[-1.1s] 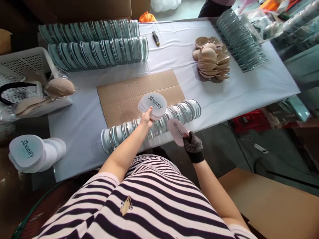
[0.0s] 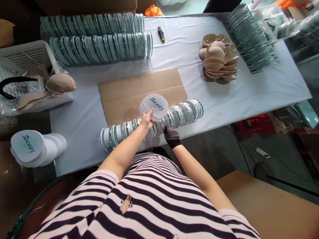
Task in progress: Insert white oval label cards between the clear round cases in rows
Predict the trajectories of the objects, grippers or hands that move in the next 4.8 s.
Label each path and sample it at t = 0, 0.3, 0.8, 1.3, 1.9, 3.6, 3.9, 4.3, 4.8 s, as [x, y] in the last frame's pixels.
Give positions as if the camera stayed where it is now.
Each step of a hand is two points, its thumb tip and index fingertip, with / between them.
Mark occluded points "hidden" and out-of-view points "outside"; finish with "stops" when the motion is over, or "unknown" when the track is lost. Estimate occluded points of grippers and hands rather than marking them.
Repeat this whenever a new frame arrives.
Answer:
stack of white oval label cards: [154, 107] [153, 107] [146, 113] [144, 110] [143, 110] [135, 119] [136, 115] [132, 110] [133, 112]
white oval label card: hidden hidden [155, 113] [164, 141] [156, 130] hidden hidden hidden hidden
white oval label card: hidden hidden hidden hidden hidden [146, 118] [149, 130] [153, 144] [149, 133]
left hand: [152, 109]/[150, 105] [153, 109]/[150, 105] [153, 117]/[150, 113] [143, 111]/[141, 107] [142, 112]/[140, 108] [143, 122]/[141, 118] [136, 116]/[135, 113] [131, 112]/[129, 109] [133, 113]/[131, 109]
right hand: [165, 130]/[164, 130] [164, 130]/[162, 131] [160, 120]/[163, 111] [167, 145]/[168, 144] [157, 135]/[158, 134] [148, 127]/[155, 118] unknown

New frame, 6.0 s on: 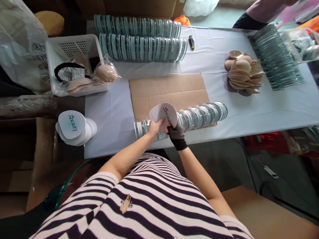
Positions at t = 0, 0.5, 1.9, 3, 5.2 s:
stack of white oval label cards: [157, 115] [153, 111] [150, 114] [145, 111] [136, 111]
white oval label card: [168, 116] [169, 146] hidden hidden hidden
white oval label card: hidden hidden [160, 116] [156, 135] hidden
left hand: [163, 118]/[162, 115] [153, 111]/[150, 108] [156, 117]/[153, 113] [145, 111]/[142, 109] [136, 111]/[135, 110]
right hand: [170, 122]/[171, 119] [174, 150]/[173, 149] [164, 123]/[169, 112] [158, 139]/[159, 138] [147, 143]/[148, 140]

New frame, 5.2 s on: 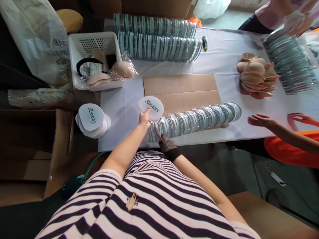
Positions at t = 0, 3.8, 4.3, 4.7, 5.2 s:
stack of white oval label cards: [151, 108] [145, 114] stops
flat brown cardboard sheet: [182, 101] hidden outside [3, 155] hidden
right hand: [160, 140]/[160, 137] outside [52, 151]/[29, 151] [101, 140]/[95, 141] [152, 128]/[148, 123]

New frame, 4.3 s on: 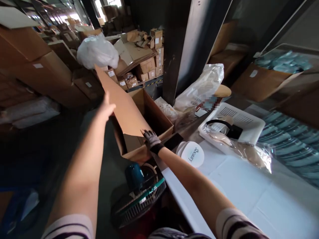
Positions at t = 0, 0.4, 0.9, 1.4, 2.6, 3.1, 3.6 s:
flat brown cardboard sheet: [122, 106] [138, 124] hidden hidden hidden hidden hidden
right hand: [144, 141]/[141, 131] [170, 173]/[164, 166] outside/[219, 222] unknown

